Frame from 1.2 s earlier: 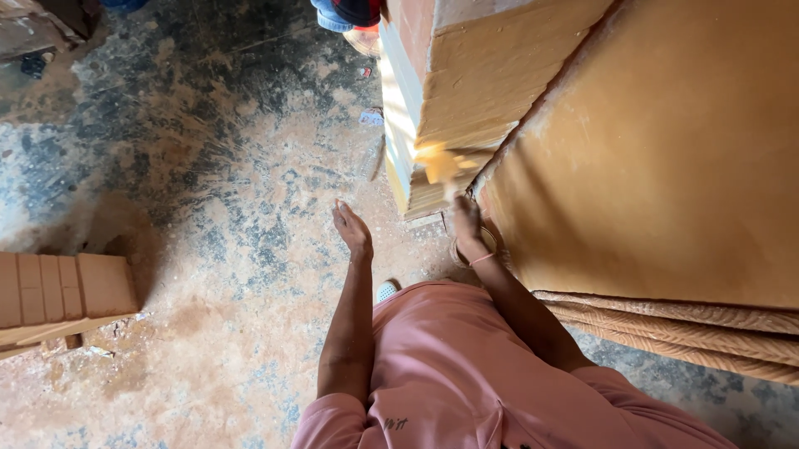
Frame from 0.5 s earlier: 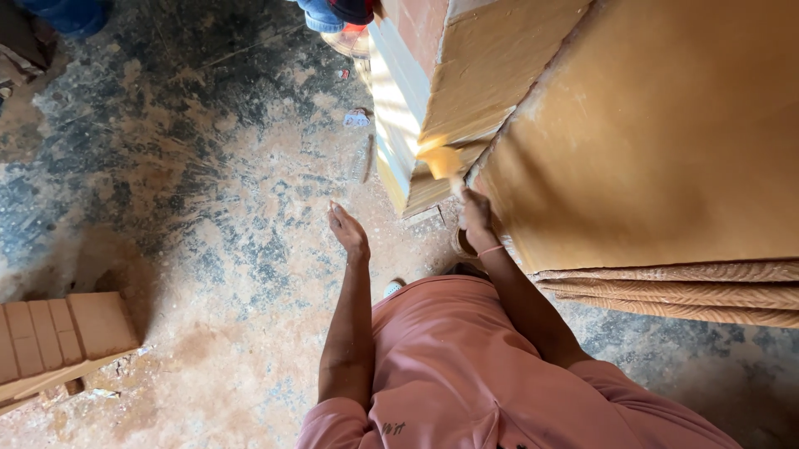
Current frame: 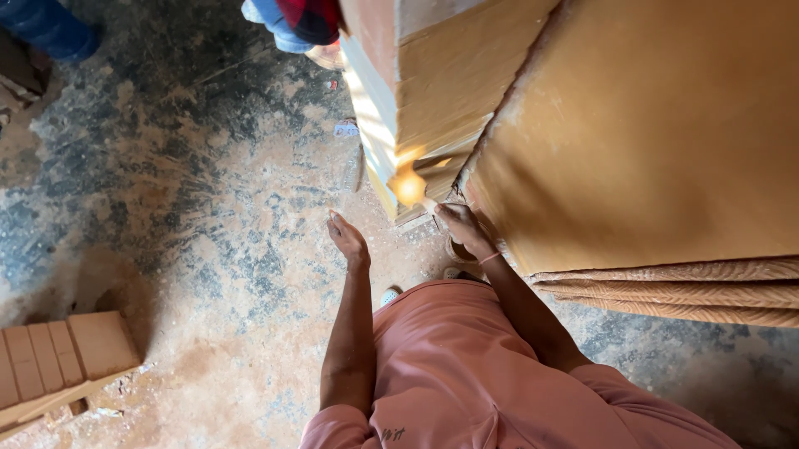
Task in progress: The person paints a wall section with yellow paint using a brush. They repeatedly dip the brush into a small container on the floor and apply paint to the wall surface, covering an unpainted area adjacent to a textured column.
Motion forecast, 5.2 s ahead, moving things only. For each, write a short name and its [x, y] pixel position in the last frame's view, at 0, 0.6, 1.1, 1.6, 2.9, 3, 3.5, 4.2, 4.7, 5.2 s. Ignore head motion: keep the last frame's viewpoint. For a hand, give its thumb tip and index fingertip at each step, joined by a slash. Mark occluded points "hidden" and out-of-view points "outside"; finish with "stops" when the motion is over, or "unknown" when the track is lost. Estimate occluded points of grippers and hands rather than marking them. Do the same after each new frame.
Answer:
paintbrush with yellow paint: [418, 196] [464, 175] [458, 189] [453, 189] [494, 146] [481, 158] [488, 145] [423, 195] [433, 177] [489, 254]
left hand: [335, 214]/[333, 206] [367, 207]/[366, 203] [377, 218]/[365, 223] [379, 221]/[364, 226] [361, 204]/[364, 197] [360, 201]/[365, 205] [347, 211]/[356, 215] [342, 221]/[352, 227] [340, 248]/[349, 250] [450, 304]/[437, 297]
right hand: [439, 206]/[436, 205] [485, 187]/[481, 188] [479, 188]/[477, 192] [477, 188]/[471, 192] [498, 174]/[504, 165] [487, 178]/[492, 175] [490, 177]/[495, 168] [450, 209]/[450, 198] [454, 204]/[454, 196] [502, 263]/[506, 261]

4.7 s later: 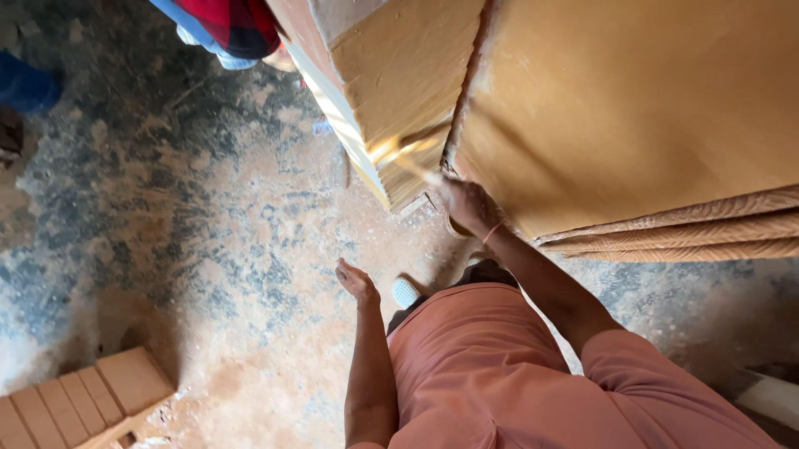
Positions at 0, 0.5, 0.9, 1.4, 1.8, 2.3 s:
paintbrush with yellow paint: [415, 167] [488, 230] [479, 216] [481, 225] [483, 233] [486, 232]
left hand: [336, 255]/[346, 255] [457, 289]/[442, 284] [496, 315]/[499, 312] [513, 326]/[519, 319] [506, 315]/[512, 312] [499, 312]/[508, 312]
right hand: [441, 190]/[440, 182] [503, 238]/[507, 234] [490, 224]/[491, 219] [483, 222]/[482, 217] [499, 242]/[487, 231] [504, 242]/[500, 236]

